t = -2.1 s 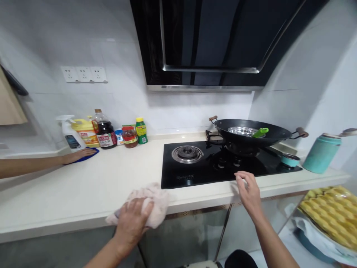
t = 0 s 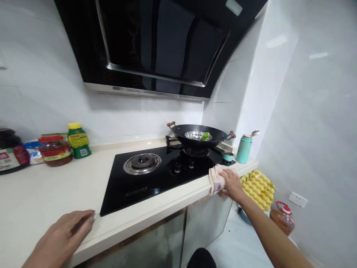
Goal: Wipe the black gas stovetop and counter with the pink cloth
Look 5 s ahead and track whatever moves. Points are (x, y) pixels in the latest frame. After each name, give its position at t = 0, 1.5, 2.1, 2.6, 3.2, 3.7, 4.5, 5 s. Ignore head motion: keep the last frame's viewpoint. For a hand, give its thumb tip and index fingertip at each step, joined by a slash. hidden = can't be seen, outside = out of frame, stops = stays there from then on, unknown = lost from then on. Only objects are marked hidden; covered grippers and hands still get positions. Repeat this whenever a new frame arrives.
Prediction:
pink cloth: (219, 179) (184, 174) (189, 165) (185, 171) (207, 169) (189, 162) (165, 163) (137, 188)
right hand: (225, 189)/(220, 174) (185, 176)/(189, 167) (190, 157)/(193, 150) (176, 165)/(180, 166) (200, 163)/(201, 162) (182, 158)/(184, 158) (158, 167)/(159, 165) (131, 197)/(132, 187)

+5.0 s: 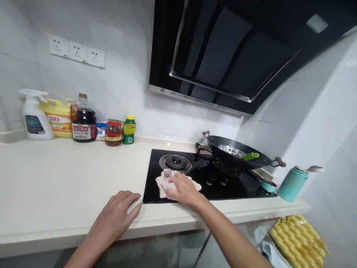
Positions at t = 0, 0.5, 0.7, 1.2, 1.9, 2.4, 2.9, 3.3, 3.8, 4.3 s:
pink cloth: (174, 185) (188, 179) (163, 190) (189, 196) (222, 205) (148, 215) (153, 211) (192, 206) (178, 208) (133, 219)
left hand: (140, 204)/(141, 198) (139, 203)/(142, 197) (141, 201)/(144, 195) (139, 197)/(138, 193) (142, 200)/(140, 194) (133, 192)/(137, 192) unknown
right hand: (169, 191)/(169, 182) (179, 183)/(184, 177) (151, 202)/(157, 191) (187, 202)/(188, 196) (217, 205)/(219, 200) (133, 237)/(145, 217) (161, 211)/(164, 207) (203, 195)/(202, 189) (176, 217)/(174, 205) (124, 235)/(132, 218)

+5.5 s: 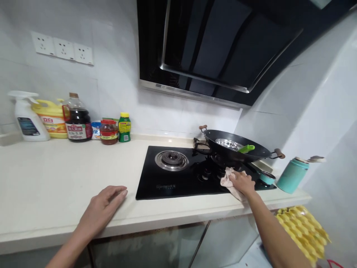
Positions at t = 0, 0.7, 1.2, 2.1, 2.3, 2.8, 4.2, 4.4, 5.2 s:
pink cloth: (233, 182) (186, 180) (170, 169) (148, 152) (144, 158) (177, 177) (142, 152) (140, 159) (137, 195)
left hand: (126, 192)/(127, 191) (144, 192)/(148, 184) (146, 187)/(150, 182) (139, 170)/(143, 165) (135, 167)/(140, 163) (139, 170)/(143, 169) (133, 165)/(139, 161) (130, 163)/(134, 158) (153, 197)/(147, 174)
right hand: (231, 176)/(233, 174) (185, 175)/(186, 173) unknown

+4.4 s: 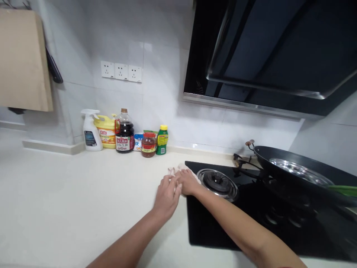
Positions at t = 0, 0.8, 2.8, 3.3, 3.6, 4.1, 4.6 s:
pink cloth: (182, 176) (192, 233) (104, 177) (134, 189) (163, 171) (175, 205) outside
left hand: (179, 185)/(181, 178) (217, 245)/(198, 201) (122, 170)/(109, 168) (150, 186)/(147, 174) (175, 166)/(171, 160) (192, 201)/(184, 193) outside
right hand: (175, 184)/(172, 175) (247, 226)/(239, 222) unknown

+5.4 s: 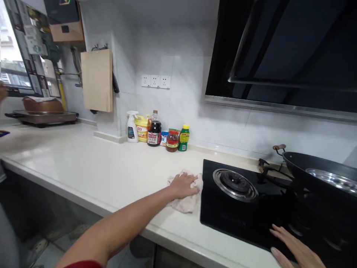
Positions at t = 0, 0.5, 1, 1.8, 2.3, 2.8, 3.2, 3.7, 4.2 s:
pink cloth: (185, 191) (145, 168) (121, 184) (164, 225) (89, 199) (98, 205) (158, 230) (231, 249) (217, 255)
left hand: (199, 191)/(198, 179) (157, 163)/(153, 157) (134, 177)/(132, 169) (179, 224)/(180, 202) (95, 187)/(94, 185) (96, 202)/(93, 193) (166, 239)/(157, 220) outside/(256, 248) (193, 224)/(201, 216)

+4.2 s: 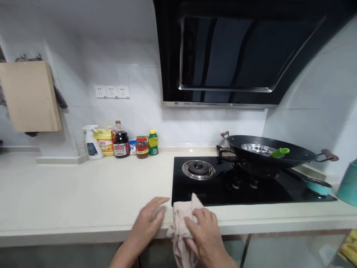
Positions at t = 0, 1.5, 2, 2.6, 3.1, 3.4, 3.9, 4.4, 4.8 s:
pink cloth: (187, 226) (228, 203) (276, 205) (313, 219) (290, 216) (239, 220) (160, 229) (160, 234) (244, 223)
left hand: (162, 209)/(170, 201) (149, 200)/(148, 196) (149, 200)/(148, 196) (150, 201)/(148, 196) (154, 201)/(151, 198) (155, 203)/(153, 198) (153, 201)/(154, 197) (148, 196)/(149, 196) (148, 196)/(146, 196)
right hand: (186, 240)/(184, 221) (230, 199)/(232, 196) (281, 201)/(278, 194) (330, 229)/(314, 206) (289, 225)/(287, 208) (243, 227)/(236, 212) (158, 228)/(153, 223) (167, 230)/(162, 223) (253, 225)/(243, 215)

